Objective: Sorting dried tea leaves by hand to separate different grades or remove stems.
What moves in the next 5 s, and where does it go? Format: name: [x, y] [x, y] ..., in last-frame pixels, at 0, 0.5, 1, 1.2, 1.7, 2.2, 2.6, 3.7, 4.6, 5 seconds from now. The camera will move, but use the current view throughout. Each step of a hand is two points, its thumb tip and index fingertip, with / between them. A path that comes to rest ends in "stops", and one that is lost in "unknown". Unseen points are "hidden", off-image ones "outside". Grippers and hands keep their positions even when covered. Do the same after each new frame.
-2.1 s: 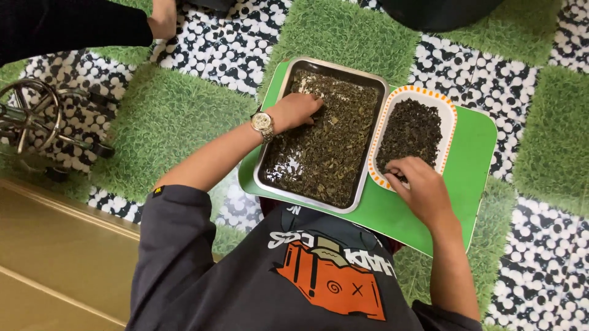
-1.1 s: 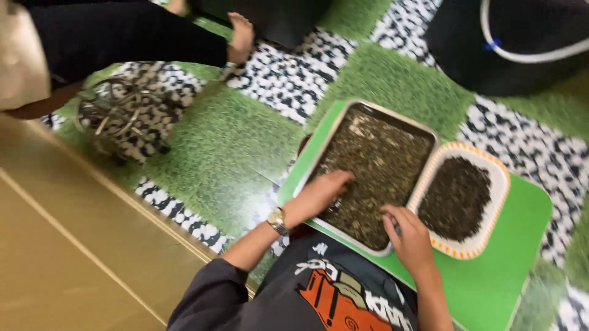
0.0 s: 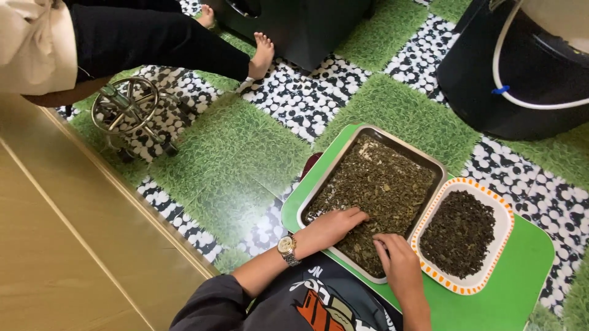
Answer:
left hand: [346, 226]/[365, 217] [353, 230]/[356, 224] [352, 242]/[356, 225] [347, 242]/[349, 234] [360, 242]/[371, 214] [332, 227]/[352, 217] [354, 222]/[366, 196] [363, 209]/[367, 198] [374, 212]/[372, 201] [370, 213]/[375, 198]
right hand: [376, 246]/[376, 238] [387, 240]/[392, 237] [378, 248]/[380, 242] [375, 253]/[373, 249] [390, 229]/[402, 207] [376, 230]/[375, 212] [373, 225]/[370, 205] [372, 216]/[374, 206] [374, 213]/[377, 212] [381, 213]/[381, 211]

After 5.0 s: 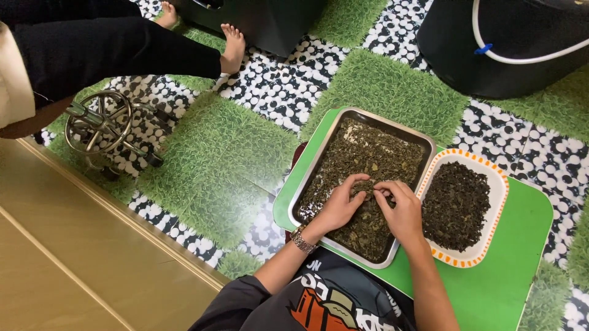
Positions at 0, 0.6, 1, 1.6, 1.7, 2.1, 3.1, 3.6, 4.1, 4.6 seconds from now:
left hand: [364, 194]/[368, 177] [364, 193]/[368, 172] [363, 194]/[369, 175] [365, 196]/[369, 192] [367, 199]/[367, 194] [366, 209]/[368, 184] [356, 200]/[363, 192] [356, 204]/[355, 204] [353, 206]/[355, 199] [353, 208]/[354, 200]
right hand: [376, 192]/[376, 189] [374, 193]/[374, 188] [370, 194]/[371, 189] [378, 201]/[379, 199] [382, 201]/[383, 196] [371, 207]/[378, 183] [370, 206]/[369, 193] [379, 192]/[385, 191] [376, 173]/[377, 166] [371, 179]/[375, 175]

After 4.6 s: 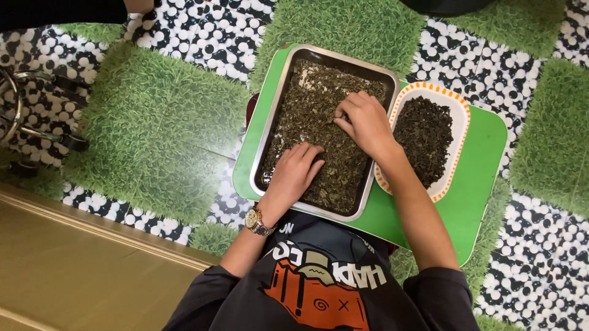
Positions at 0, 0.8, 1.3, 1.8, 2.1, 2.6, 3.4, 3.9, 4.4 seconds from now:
small dark tea leaf piece: hidden hidden hidden hidden hidden hidden hidden [337, 91] [341, 129]
left hand: [323, 161]/[323, 151] [333, 151]/[336, 145] [331, 147]/[328, 145] [319, 100]/[322, 93] [316, 103]/[315, 90] [320, 108]/[321, 100] [327, 97]/[326, 95] [332, 95]/[334, 86] [339, 124]/[336, 112]
right hand: [339, 121]/[343, 116] [344, 149]/[346, 146] [353, 157]/[355, 154] [348, 171]/[352, 167] [347, 175]/[350, 173] [346, 174]/[348, 173] [346, 176]/[349, 175] [348, 173]/[351, 170] [342, 133]/[347, 129]

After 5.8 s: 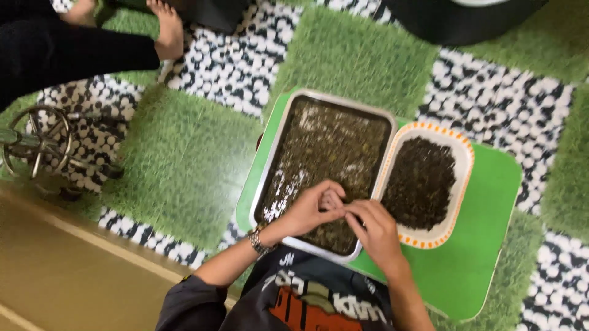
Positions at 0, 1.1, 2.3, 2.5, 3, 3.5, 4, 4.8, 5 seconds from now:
small dark tea leaf piece: [345, 207] [425, 201] hidden hidden hidden hidden hidden hidden hidden
left hand: [343, 215]/[343, 192] [357, 234]/[361, 211] [314, 218]/[313, 189] [311, 216]/[316, 187] [315, 197]/[322, 176] [316, 171]/[318, 169] [316, 157]/[327, 152] [333, 169]/[335, 165] [331, 169]/[332, 166]
right hand: [347, 213]/[344, 209] [426, 208]/[430, 200] [330, 217]/[336, 191] [330, 216]/[334, 191] [331, 198]/[330, 182] [336, 190]/[335, 176] [350, 203]/[355, 191] [353, 211]/[357, 201] [356, 212]/[359, 201]

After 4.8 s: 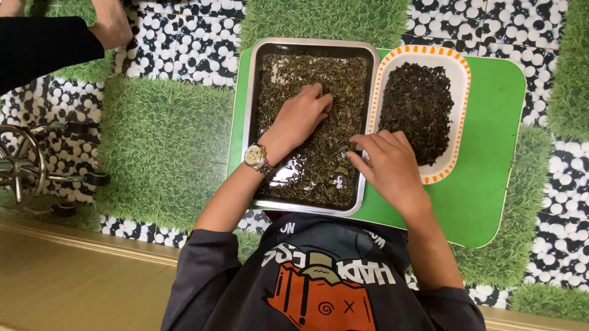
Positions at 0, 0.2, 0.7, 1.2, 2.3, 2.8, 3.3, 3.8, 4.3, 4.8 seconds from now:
small dark tea leaf piece: hidden hidden [332, 149] [330, 156] [326, 177] [328, 179] [336, 180] [437, 139] hidden hidden
left hand: [323, 114]/[324, 109] [320, 114]/[320, 109] [326, 148]/[330, 146] [323, 159]/[327, 154] [324, 179]/[324, 182] [322, 179]/[325, 179] [330, 181]/[330, 178] [300, 179]/[290, 170] [309, 190]/[300, 182] [314, 171]/[309, 161]
right hand: [350, 152]/[352, 140] [354, 152]/[355, 140] [339, 148]/[338, 141] [336, 156]/[336, 153] [332, 176]/[329, 176] [333, 179]/[335, 175] [342, 180]/[340, 178] [442, 141]/[445, 139] [367, 163]/[369, 159] [341, 177]/[339, 170]

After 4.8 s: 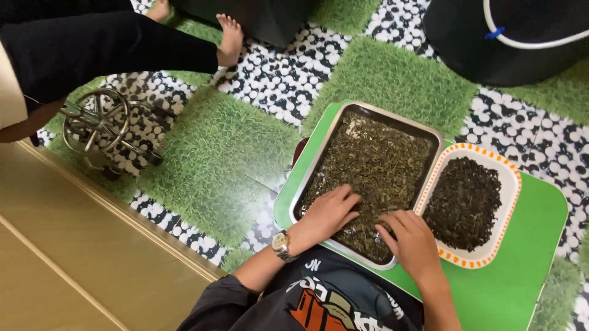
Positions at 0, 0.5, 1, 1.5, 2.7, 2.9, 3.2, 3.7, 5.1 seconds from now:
left hand: [358, 212]/[355, 202] [351, 192]/[365, 177] [361, 191]/[365, 179] [358, 196]/[357, 194] [354, 201]/[351, 200] [354, 197]/[359, 181] [360, 206]/[367, 190] [357, 209]/[361, 199] [363, 197]/[364, 176]
right hand: [379, 226]/[380, 219] [368, 200]/[376, 177] [370, 193]/[373, 180] [370, 197]/[374, 192] [372, 188]/[372, 173] [372, 192]/[368, 177] [391, 176]/[402, 148] [384, 179]/[382, 164] [368, 192]/[365, 174]

